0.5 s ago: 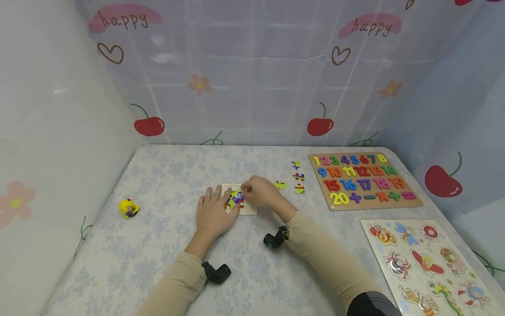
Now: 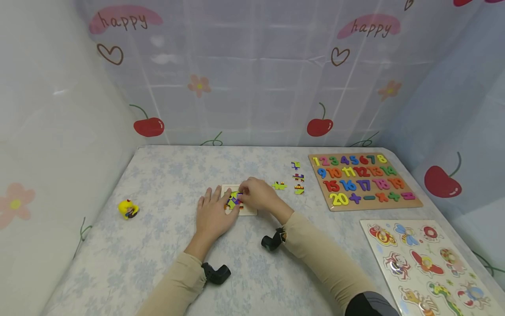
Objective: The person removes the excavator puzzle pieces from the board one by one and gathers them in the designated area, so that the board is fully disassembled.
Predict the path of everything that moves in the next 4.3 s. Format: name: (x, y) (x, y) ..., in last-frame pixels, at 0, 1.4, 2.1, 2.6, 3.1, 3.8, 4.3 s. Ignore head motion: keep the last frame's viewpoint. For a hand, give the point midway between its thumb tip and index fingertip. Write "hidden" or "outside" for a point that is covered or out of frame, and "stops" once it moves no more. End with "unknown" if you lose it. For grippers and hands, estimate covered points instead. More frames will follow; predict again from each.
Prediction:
yellow-green puzzle piece with purple cab window: (238, 195) (274, 163) (278, 163) (278, 164) (277, 163) (277, 162) hidden
right hand: (241, 195) (279, 164) (282, 164) (283, 164) (282, 163) (279, 163) (266, 172)

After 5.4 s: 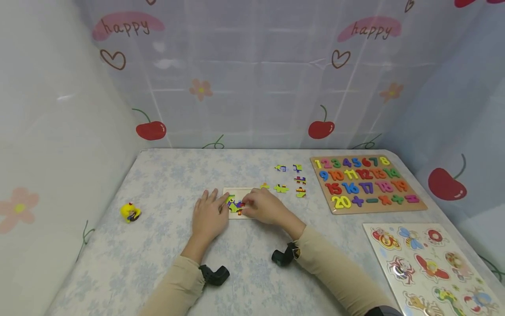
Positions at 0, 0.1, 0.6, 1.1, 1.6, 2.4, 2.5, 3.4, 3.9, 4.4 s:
purple and red puzzle piece: (240, 205) (240, 205) (243, 203) (249, 195) (281, 173) (281, 177) (281, 177) (281, 179) (281, 180) hidden
right hand: (244, 209) (244, 209) (246, 207) (253, 195) (281, 173) (283, 175) (283, 176) (282, 178) (281, 174) (260, 180)

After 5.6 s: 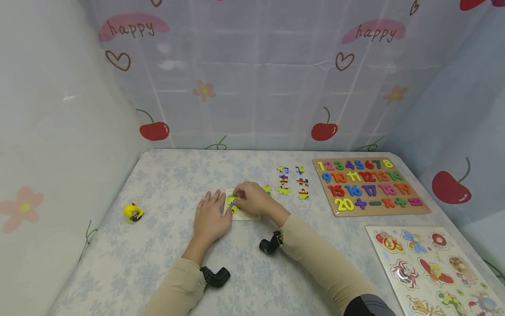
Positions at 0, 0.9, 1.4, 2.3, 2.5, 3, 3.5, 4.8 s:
lime green corner puzzle piece with purple mark: (232, 200) (241, 189) (266, 170) stops
right hand: (236, 199) (244, 188) (268, 169) (273, 166) (272, 167) (271, 169) (261, 170) (235, 205)

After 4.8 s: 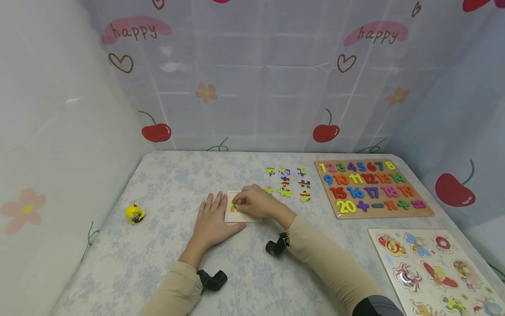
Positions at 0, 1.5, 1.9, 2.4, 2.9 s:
yellow-green puzzle piece with orange patch: (236, 206) (237, 207) (251, 188) (268, 180) (269, 179)
right hand: (237, 207) (241, 208) (256, 188) (271, 179) (273, 179)

